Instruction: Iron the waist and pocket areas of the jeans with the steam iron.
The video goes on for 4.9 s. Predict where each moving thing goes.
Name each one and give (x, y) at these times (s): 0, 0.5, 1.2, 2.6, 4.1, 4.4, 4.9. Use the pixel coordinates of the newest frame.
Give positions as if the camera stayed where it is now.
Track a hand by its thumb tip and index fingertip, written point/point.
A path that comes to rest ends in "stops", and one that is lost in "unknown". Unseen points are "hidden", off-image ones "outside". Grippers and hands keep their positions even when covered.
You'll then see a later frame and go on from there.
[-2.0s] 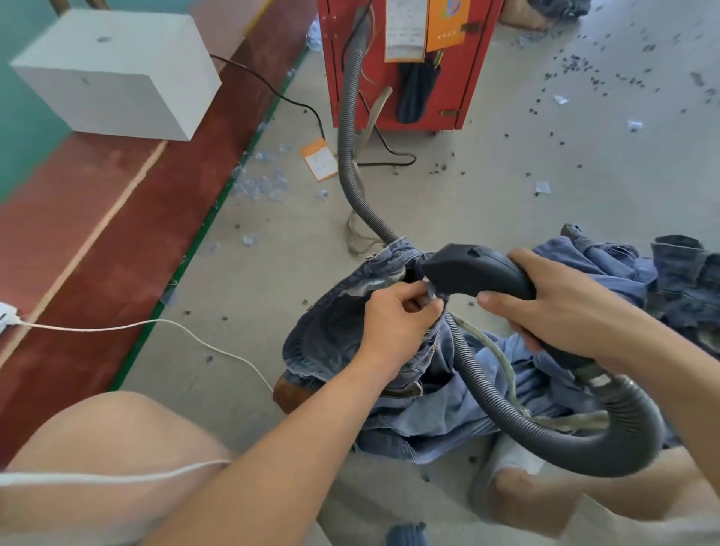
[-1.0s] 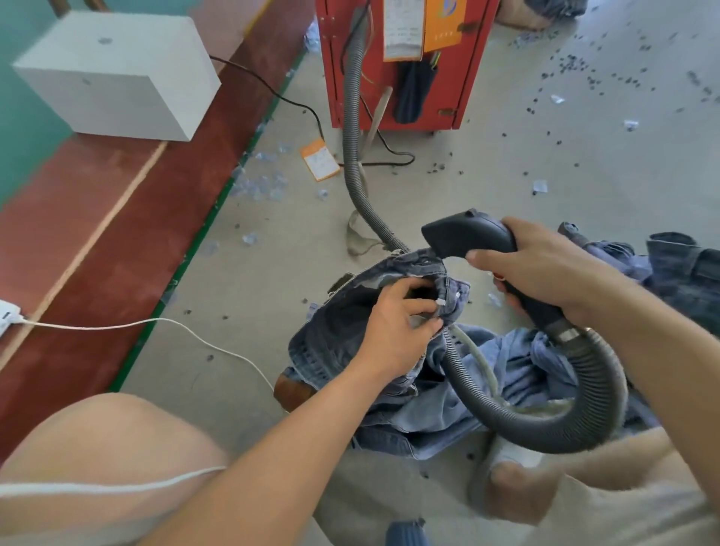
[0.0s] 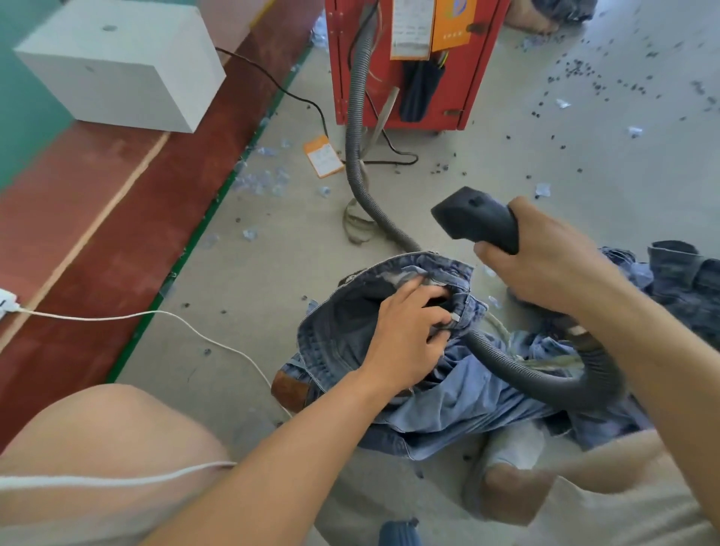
black handheld steam iron with ribbed hose: (479, 220) (473, 257) (465, 290) (462, 337) (459, 326) (469, 351) (476, 338)
blue jeans with camouflage pocket flaps: (385, 338) (386, 332) (394, 342) (394, 360) (415, 365) (412, 364) (406, 364)
left hand: (444, 327)/(447, 321) (419, 304)/(429, 300) (374, 268)/(424, 288) (367, 371)/(354, 367) (381, 350)/(408, 345) (389, 347)/(406, 340) (373, 330)/(392, 334)
right hand: (476, 241)/(501, 231) (475, 277)/(489, 271) (474, 318)/(487, 302) (478, 339)/(473, 325) (474, 345)/(474, 326) (491, 354)/(485, 343) (494, 346)/(489, 330)

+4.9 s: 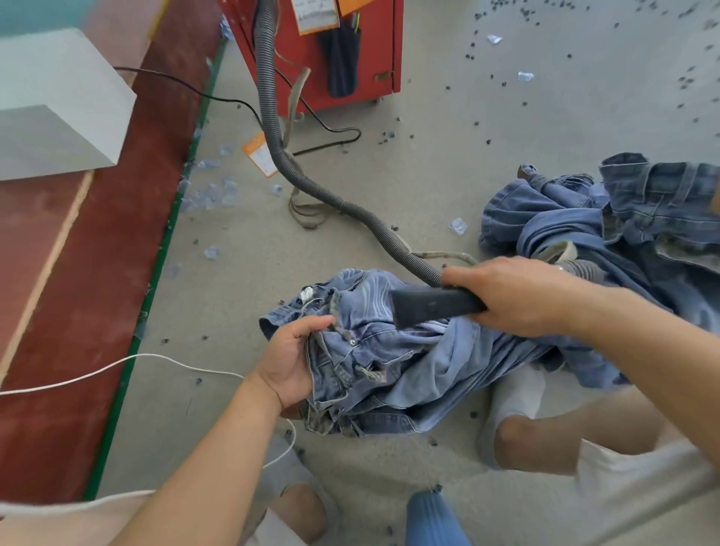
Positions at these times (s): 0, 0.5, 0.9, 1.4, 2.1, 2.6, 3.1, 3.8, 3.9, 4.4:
black handheld steam iron with ribbed hose: (441, 304) (403, 264) (396, 352) (410, 287) (361, 328) (352, 323) (371, 323) (421, 268) (410, 285) (379, 248)
blue jeans with camouflage pocket flaps: (382, 347) (368, 351) (352, 348) (367, 350) (349, 367) (358, 369) (353, 361) (367, 350) stops
left hand: (339, 323)/(363, 320) (299, 320)/(328, 326) (296, 313)/(329, 325) (280, 308)/(331, 315) (269, 296)/(346, 302) (275, 291)/(358, 291) (251, 271)/(320, 278) (306, 351)/(319, 341) (303, 356)/(317, 343) (300, 352)/(316, 347)
right hand: (461, 307)/(451, 294) (419, 293)/(408, 264) (418, 356)/(396, 339) (428, 302)/(409, 281) (364, 349)/(386, 321) (357, 343)/(375, 329) (383, 337)/(380, 310) (437, 272)/(433, 261) (425, 282)/(418, 272) (390, 264)/(390, 246)

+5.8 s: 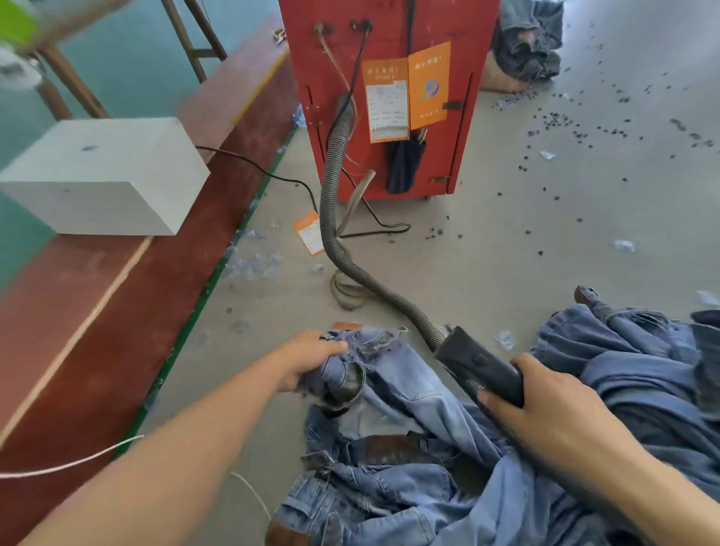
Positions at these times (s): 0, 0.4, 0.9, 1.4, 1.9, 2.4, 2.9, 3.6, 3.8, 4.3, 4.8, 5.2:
black handheld steam iron with ribbed hose: (484, 367) (502, 439) (462, 472) outside (453, 513) outside (420, 507) (464, 490) (462, 444) (469, 466) (462, 509) (465, 459)
blue jeans with camouflage pocket flaps: (411, 388) (416, 528) (408, 537) outside outside outside outside outside outside outside outside outside
left hand: (348, 347)/(344, 356) outside/(294, 522) (349, 453)/(341, 461) (324, 438)/(355, 430) (338, 450)/(374, 445) (339, 444)/(376, 446) (350, 447)/(386, 448) (349, 446)/(385, 443) (351, 449)/(378, 457) (372, 447)/(384, 456) (375, 471)/(371, 437) (383, 484)/(387, 438)
right hand: (475, 389)/(510, 390) (513, 471)/(539, 441) (467, 500)/(488, 471) outside/(496, 545) outside/(478, 518) outside/(465, 543) outside/(460, 508) (470, 518)/(491, 497) (466, 470)/(489, 455) (473, 494)/(506, 497) (466, 533)/(497, 531) (468, 485)/(494, 484)

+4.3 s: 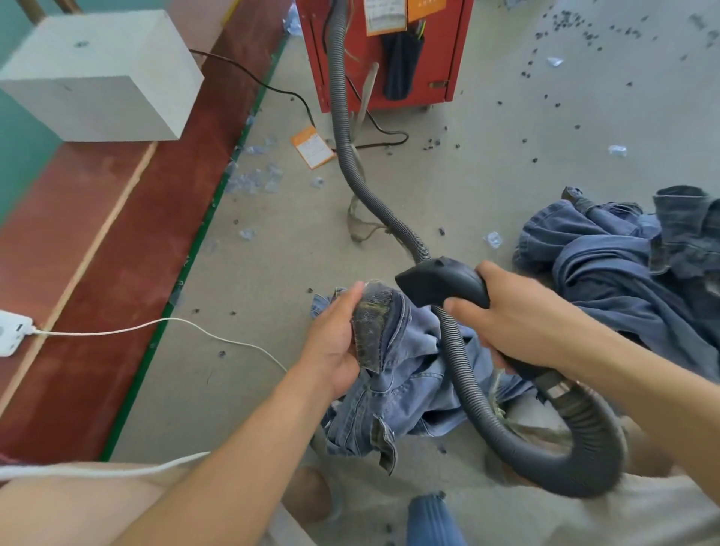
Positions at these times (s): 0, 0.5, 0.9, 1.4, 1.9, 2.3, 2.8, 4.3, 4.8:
black handheld steam iron with ribbed hose: (446, 283) (438, 310) (443, 278) (448, 278) (459, 291) (438, 273) (439, 310) (432, 300) (439, 293)
left hand: (370, 288)/(380, 295) (373, 308)/(369, 286) (379, 314)/(382, 286) (382, 321)/(381, 284) (361, 346)/(381, 298) (388, 304)/(404, 315) (372, 304)/(388, 311) (368, 295)/(379, 307) (361, 310)/(368, 315)
right hand: (447, 300)/(472, 302) (440, 324)/(463, 322) (443, 293)/(464, 295) (451, 295)/(472, 296) (466, 313)/(477, 293) (444, 296)/(457, 281) (442, 323)/(457, 312) (436, 319)/(452, 301) (445, 311)/(454, 290)

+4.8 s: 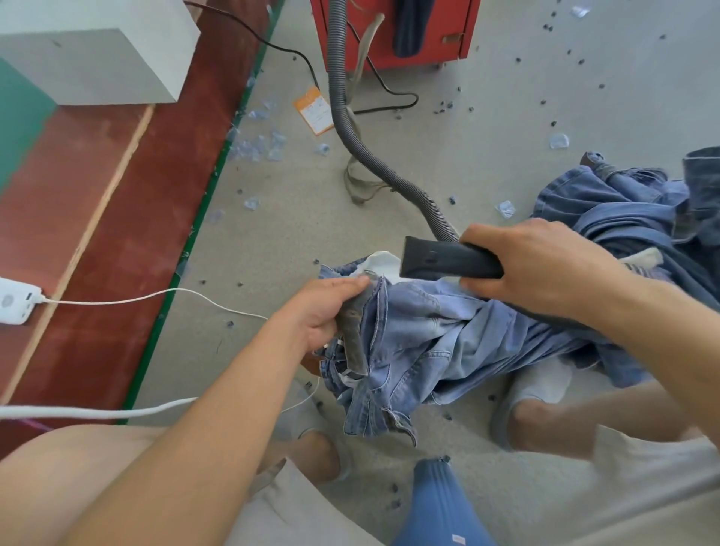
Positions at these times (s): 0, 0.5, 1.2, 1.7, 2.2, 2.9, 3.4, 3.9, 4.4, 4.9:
black handheld steam iron with ribbed hose: (452, 260) (424, 306) (400, 350) (440, 289) (426, 313) (451, 250) (443, 249) (466, 215) (469, 217) (448, 286)
blue jeans with camouflage pocket flaps: (416, 343) (410, 353) (403, 318) (407, 345) (407, 353) (417, 335) (423, 337) (413, 331) (414, 322) (415, 329)
left hand: (369, 280)/(376, 285) (378, 280)/(390, 287) (367, 276)/(383, 279) (360, 324)/(363, 316) (370, 285)/(385, 297) (366, 296)/(375, 280) (381, 323)/(394, 304) (346, 291)/(347, 330) (343, 286)/(349, 286) (362, 272)/(386, 260)
right hand: (458, 278)/(467, 257) (448, 312)/(445, 292) (435, 334)/(414, 330) (464, 301)/(459, 279) (455, 319)/(451, 299) (462, 269)/(471, 253) (440, 255)/(450, 263) (473, 242)/(478, 214) (476, 245)/(483, 221) (451, 302)/(461, 291)

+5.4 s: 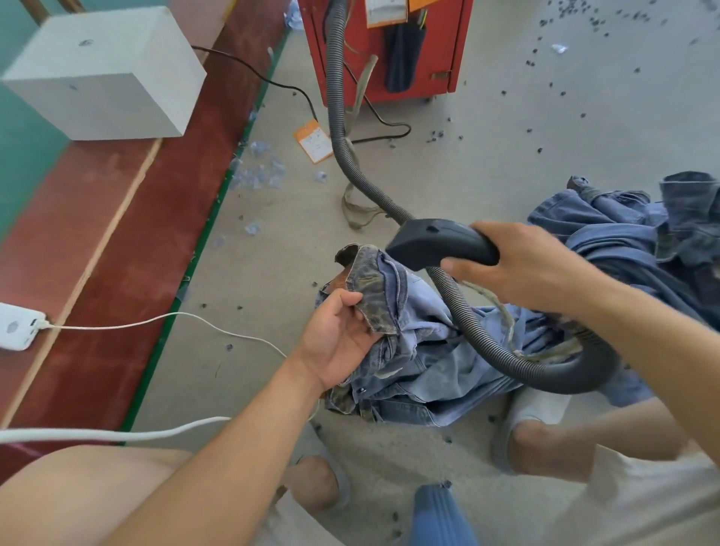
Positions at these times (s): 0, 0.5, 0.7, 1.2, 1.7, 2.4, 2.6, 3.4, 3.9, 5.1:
black handheld steam iron with ribbed hose: (444, 242) (434, 251) (455, 237) (455, 240) (448, 247) (466, 284) (469, 293) (454, 310) (473, 257) (402, 294)
left hand: (366, 295)/(387, 288) (384, 317)/(399, 319) (366, 308)/(350, 315) (372, 302)/(395, 315) (390, 319)/(375, 323) (379, 301)/(393, 310) (373, 301)/(386, 306) (377, 300)/(391, 306) (381, 324)/(379, 309) (330, 267)/(382, 273)
right hand: (443, 262)/(463, 263) (429, 263)/(447, 265) (453, 248)/(468, 254) (450, 248)/(463, 260) (451, 273)/(468, 264) (480, 308)/(472, 283) (493, 308)/(468, 284) (480, 318)/(455, 299) (490, 279)/(473, 246) (412, 316)/(409, 292)

